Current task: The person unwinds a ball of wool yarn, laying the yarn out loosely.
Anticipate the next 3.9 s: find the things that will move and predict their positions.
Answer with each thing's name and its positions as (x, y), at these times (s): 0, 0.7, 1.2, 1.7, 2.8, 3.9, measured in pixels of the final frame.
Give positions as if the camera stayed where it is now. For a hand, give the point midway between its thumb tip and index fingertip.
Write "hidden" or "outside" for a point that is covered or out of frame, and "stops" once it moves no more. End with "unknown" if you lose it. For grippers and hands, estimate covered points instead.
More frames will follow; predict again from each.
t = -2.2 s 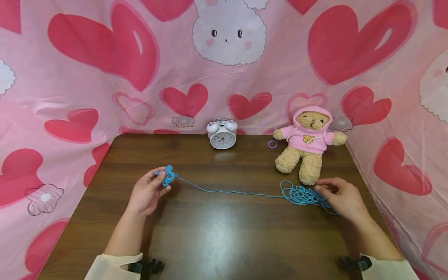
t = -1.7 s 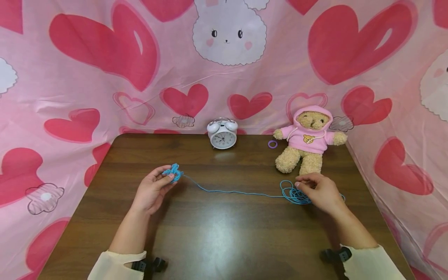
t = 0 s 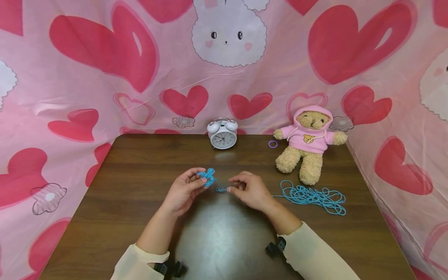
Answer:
blue wool yarn ball: (208, 177) (212, 178) (205, 177) (198, 177) (184, 175) (170, 177)
left hand: (205, 176) (209, 177) (202, 176) (196, 175) (181, 172) (166, 172)
right hand: (229, 186) (225, 185) (238, 183) (250, 183) (285, 182) (330, 187)

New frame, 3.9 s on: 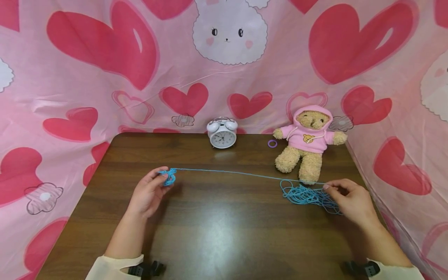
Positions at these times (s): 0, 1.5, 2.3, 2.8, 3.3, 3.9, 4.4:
blue wool yarn ball: (169, 177) (154, 174) (164, 174) (169, 172) (176, 171) (180, 171) (186, 172)
left hand: (166, 173) (148, 172) (159, 174) (165, 172) (172, 171) (177, 171) (185, 172)
right hand: (329, 187) (347, 201) (343, 201) (330, 191) (304, 184) (275, 183) (254, 186)

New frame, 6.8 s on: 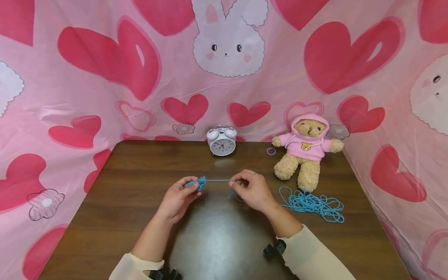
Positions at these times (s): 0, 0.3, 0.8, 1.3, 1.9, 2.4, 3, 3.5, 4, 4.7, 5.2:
blue wool yarn ball: (199, 184) (201, 184) (194, 180) (188, 185) (182, 190) (175, 187) (173, 189) (165, 187) (152, 185) (149, 185) (159, 185)
left hand: (197, 183) (195, 184) (189, 182) (180, 182) (175, 180) (169, 176) (169, 177) (161, 176) (145, 174) (142, 175) (153, 175)
right hand: (230, 184) (239, 182) (256, 181) (276, 182) (298, 189) (313, 192) (331, 194) (349, 198) (356, 201) (345, 201) (348, 202)

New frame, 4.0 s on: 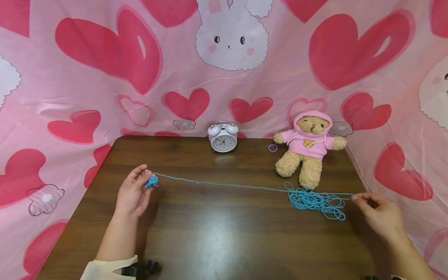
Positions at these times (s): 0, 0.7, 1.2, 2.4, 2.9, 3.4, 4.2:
blue wool yarn ball: (152, 180) (149, 181) (159, 181) (172, 180) (182, 183) (192, 185) (205, 189)
left hand: (145, 170) (142, 170) (153, 170) (168, 169) (180, 170) (190, 173) (204, 177)
right hand: (359, 200) (348, 199) (351, 200) (308, 185) (280, 182) (257, 183) (220, 188)

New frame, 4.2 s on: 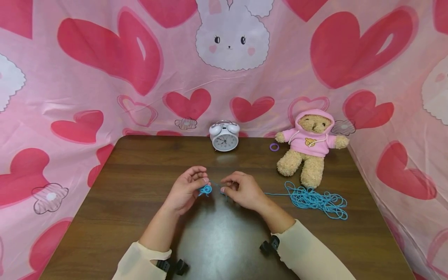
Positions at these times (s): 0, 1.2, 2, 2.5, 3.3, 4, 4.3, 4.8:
blue wool yarn ball: (206, 189) (205, 192) (197, 193) (193, 194) (188, 189) (184, 186) (179, 185) (175, 185)
left hand: (206, 177) (205, 182) (196, 182) (193, 182) (185, 179) (176, 176) (170, 175) (165, 174)
right hand: (222, 187) (239, 178) (267, 174) (287, 174) (318, 179) (325, 188) (334, 195) (359, 206)

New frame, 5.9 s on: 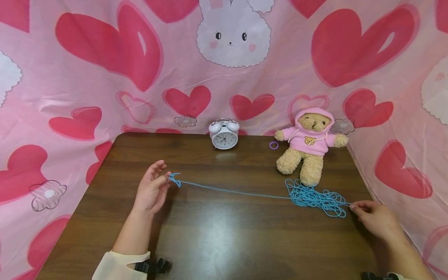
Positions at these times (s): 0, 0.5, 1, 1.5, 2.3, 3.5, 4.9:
blue wool yarn ball: (175, 180) (176, 180) (179, 180) (183, 179) (197, 182) (217, 187) (207, 184)
left hand: (165, 170) (166, 170) (169, 170) (174, 170) (189, 171) (211, 177) (201, 177)
right hand: (357, 207) (358, 204) (336, 192) (304, 183) (255, 184) (219, 194) (230, 190)

